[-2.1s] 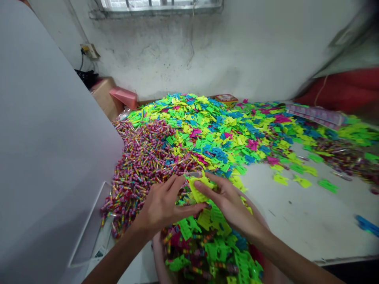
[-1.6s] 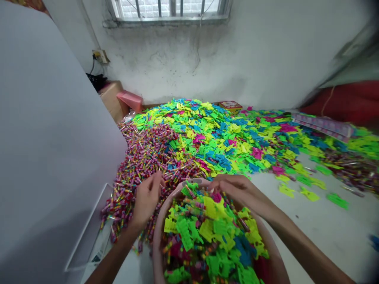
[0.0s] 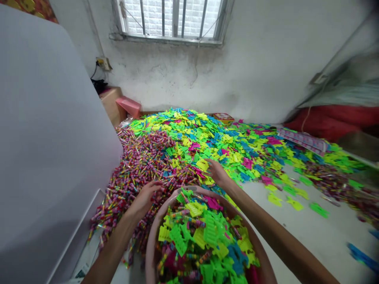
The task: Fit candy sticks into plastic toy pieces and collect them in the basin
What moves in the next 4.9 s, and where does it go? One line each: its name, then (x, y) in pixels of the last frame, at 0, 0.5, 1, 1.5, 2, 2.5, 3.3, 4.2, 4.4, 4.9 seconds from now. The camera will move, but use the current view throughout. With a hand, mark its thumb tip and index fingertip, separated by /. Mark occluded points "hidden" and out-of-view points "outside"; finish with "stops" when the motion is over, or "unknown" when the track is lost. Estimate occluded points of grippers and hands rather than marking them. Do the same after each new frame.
yellow plastic toy piece: (203, 165) (200, 180) (202, 190) (205, 196) (202, 202) (201, 197) (203, 206) (198, 209) (199, 211) (206, 216)
wrapped candy stick: hidden (173, 183) (183, 199) (183, 206) (189, 197) (186, 201) (185, 199) (186, 201) (186, 204) (192, 212)
left hand: (163, 186)/(161, 186) (179, 181)/(174, 183) (188, 199)/(188, 197) (188, 202)/(190, 198) (186, 207)/(192, 200) (188, 204)/(189, 200) (182, 202)/(187, 194) (199, 225)/(186, 202) (195, 225)/(187, 211) (191, 222)/(182, 196)
right hand: (203, 158)/(202, 159) (197, 176)/(196, 173) (196, 189)/(199, 187) (201, 193)/(203, 190) (201, 200)/(200, 196) (199, 189)/(199, 191) (197, 197)/(193, 199) (190, 198)/(186, 195) (192, 198)/(188, 194) unknown

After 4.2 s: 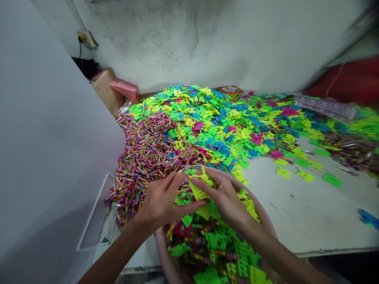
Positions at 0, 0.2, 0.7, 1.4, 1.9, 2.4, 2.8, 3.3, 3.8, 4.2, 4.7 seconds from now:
yellow plastic toy piece: (201, 186) (202, 188) (209, 192) (218, 196) hidden hidden hidden hidden hidden hidden hidden
blue plastic toy piece: hidden hidden hidden hidden hidden (212, 143) (207, 145) (195, 165) (199, 166) (202, 171) (202, 178)
wrapped candy stick: (188, 180) (188, 183) (195, 190) (202, 197) hidden hidden hidden hidden hidden hidden hidden
wrapped candy stick: hidden hidden hidden hidden hidden hidden (163, 166) (174, 173) (174, 175) (180, 174) (183, 180)
left hand: (202, 201)/(188, 181) (199, 201)/(190, 189) (194, 198)/(185, 175) (190, 198)/(188, 185) (150, 195)/(149, 196) (143, 196)/(141, 188) (166, 170)/(166, 164) (182, 169)/(183, 164) (179, 176)/(182, 168) (183, 179)/(184, 176) (185, 181)/(185, 180)

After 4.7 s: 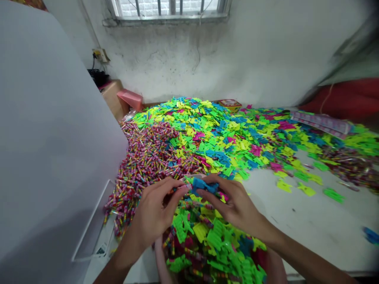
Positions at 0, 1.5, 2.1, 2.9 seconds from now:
blue plastic toy piece: (204, 186) (205, 191) (204, 194) (198, 193)
left hand: (187, 189)/(187, 188) (183, 184)/(191, 178) (182, 187)/(189, 182) (200, 209)/(186, 184)
right hand: (199, 191)/(197, 184) (198, 187)/(199, 188) (196, 189)/(194, 189) (190, 185)/(191, 190)

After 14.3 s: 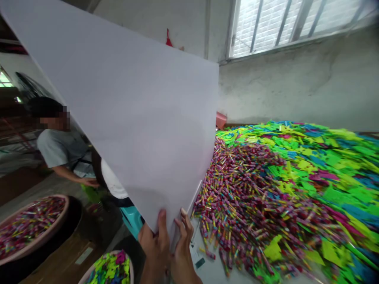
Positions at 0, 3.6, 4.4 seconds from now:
white divider board: (142, 118) (202, 147) (202, 147)
left hand: (162, 211)/(161, 213) (149, 266)/(155, 264) (252, 252)/(247, 243)

